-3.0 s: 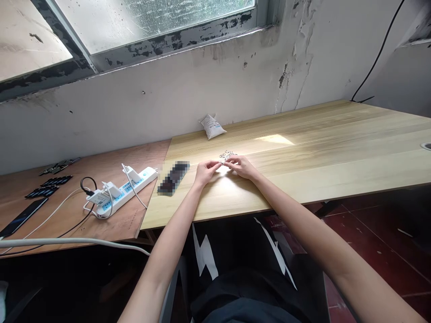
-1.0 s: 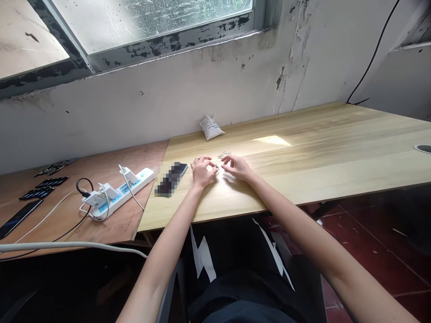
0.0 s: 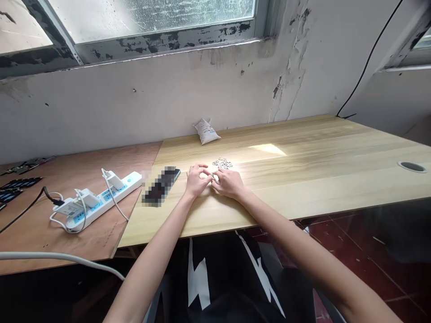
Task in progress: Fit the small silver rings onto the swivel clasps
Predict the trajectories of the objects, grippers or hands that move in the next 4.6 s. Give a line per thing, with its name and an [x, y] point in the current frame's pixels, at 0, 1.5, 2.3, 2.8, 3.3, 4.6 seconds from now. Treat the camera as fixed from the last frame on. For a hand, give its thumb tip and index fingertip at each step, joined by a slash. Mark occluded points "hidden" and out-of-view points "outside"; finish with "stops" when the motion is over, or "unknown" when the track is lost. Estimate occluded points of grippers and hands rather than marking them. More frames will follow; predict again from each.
right hand: [213, 179]/[215, 178] [223, 180]/[219, 179] [218, 171]/[219, 173] [211, 172]/[211, 175] [211, 174]/[211, 176] [210, 177]/[208, 178]

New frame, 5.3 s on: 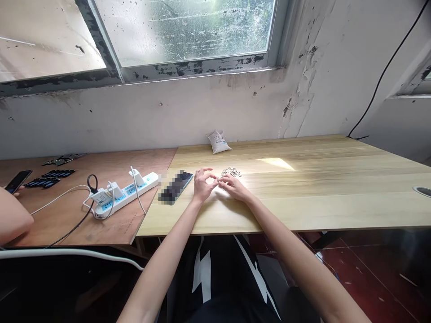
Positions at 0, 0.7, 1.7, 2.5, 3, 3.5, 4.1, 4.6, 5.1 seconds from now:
left hand: [217, 179]/[217, 180] [217, 186]/[218, 187] [221, 177]/[223, 174] [224, 179]/[225, 181] [223, 179]/[224, 181] [222, 178]/[222, 181] [225, 177]/[225, 180] [226, 180]/[226, 182] [223, 181]/[223, 183]
right hand: [219, 182]/[216, 184] [226, 180]/[224, 180] [239, 184]/[239, 180] [226, 183]/[223, 179] [228, 180]/[224, 180] [225, 186]/[222, 186] [225, 183]/[225, 182] [227, 181]/[226, 183] [227, 183]/[221, 184]

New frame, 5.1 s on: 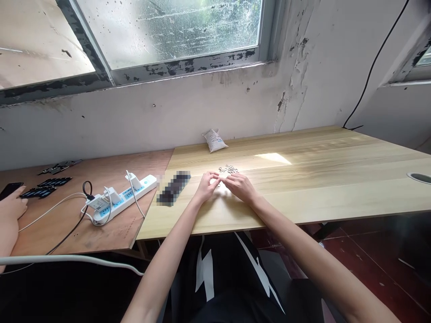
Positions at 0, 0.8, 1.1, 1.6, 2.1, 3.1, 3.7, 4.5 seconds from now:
right hand: [224, 182]/[219, 182] [233, 183]/[231, 182] [230, 176]/[228, 174] [219, 171]/[219, 176] [216, 177]/[214, 180] [216, 181]/[215, 183] [218, 182]/[220, 182] [220, 182]/[220, 181]

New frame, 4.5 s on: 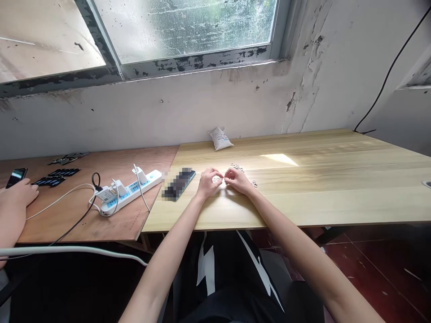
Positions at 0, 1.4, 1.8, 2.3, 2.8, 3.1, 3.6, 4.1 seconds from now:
right hand: [225, 180]/[225, 179] [224, 174]/[222, 177] [227, 175]/[222, 171] [220, 180]/[220, 183] [223, 175]/[228, 184] [229, 170]/[233, 178] [222, 178]/[222, 178] [224, 176]/[220, 174]

